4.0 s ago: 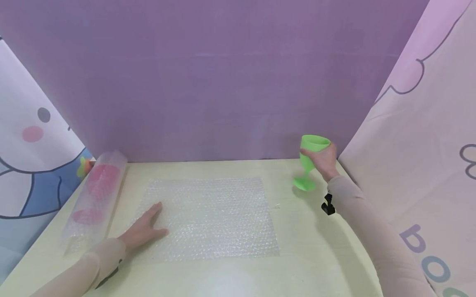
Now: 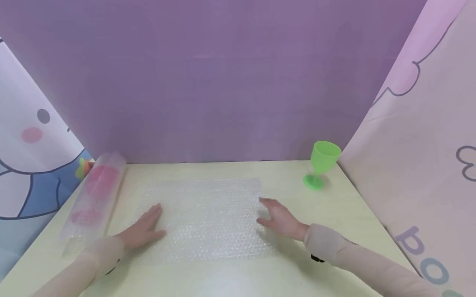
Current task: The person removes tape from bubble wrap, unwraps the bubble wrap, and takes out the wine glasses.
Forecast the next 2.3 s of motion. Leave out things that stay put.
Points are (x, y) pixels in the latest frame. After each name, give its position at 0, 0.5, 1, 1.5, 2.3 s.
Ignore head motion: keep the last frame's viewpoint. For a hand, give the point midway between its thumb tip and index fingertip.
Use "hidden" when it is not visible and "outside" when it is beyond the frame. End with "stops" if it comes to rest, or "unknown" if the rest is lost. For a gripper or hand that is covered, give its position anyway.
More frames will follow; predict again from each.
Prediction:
flat clear bubble wrap sheet: (203, 219) (202, 219) (208, 217) (219, 209) (225, 197)
left hand: (161, 219) (158, 232) (167, 234) (178, 223) (185, 211)
right hand: (258, 209) (249, 238) (262, 238) (265, 223) (269, 213)

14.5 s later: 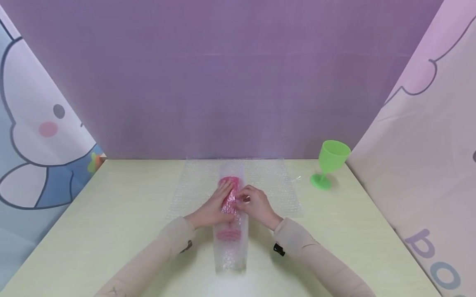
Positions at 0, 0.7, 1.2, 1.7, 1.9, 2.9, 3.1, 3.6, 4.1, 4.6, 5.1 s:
right hand: (233, 202) (233, 202) (233, 202) (235, 201) (234, 201) (236, 200) (236, 200) (236, 200) (238, 200) (239, 201) (246, 201)

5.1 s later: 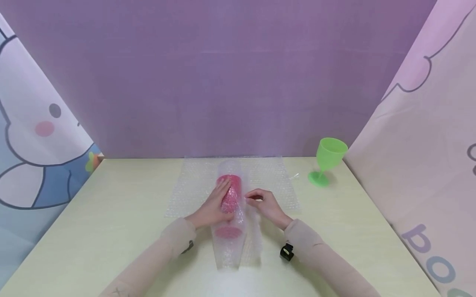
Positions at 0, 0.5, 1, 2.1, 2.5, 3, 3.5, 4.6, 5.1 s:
pink wine glass in bubble wrap: (231, 211) (231, 211) (231, 211) (230, 211) (230, 211) (230, 211) (229, 211) (220, 211) (218, 212)
left hand: (231, 198) (231, 198) (231, 198) (231, 198) (230, 198) (231, 198) (230, 198) (214, 197) (210, 197)
right hand: (244, 199) (255, 201) (263, 206) (260, 195) (248, 207) stops

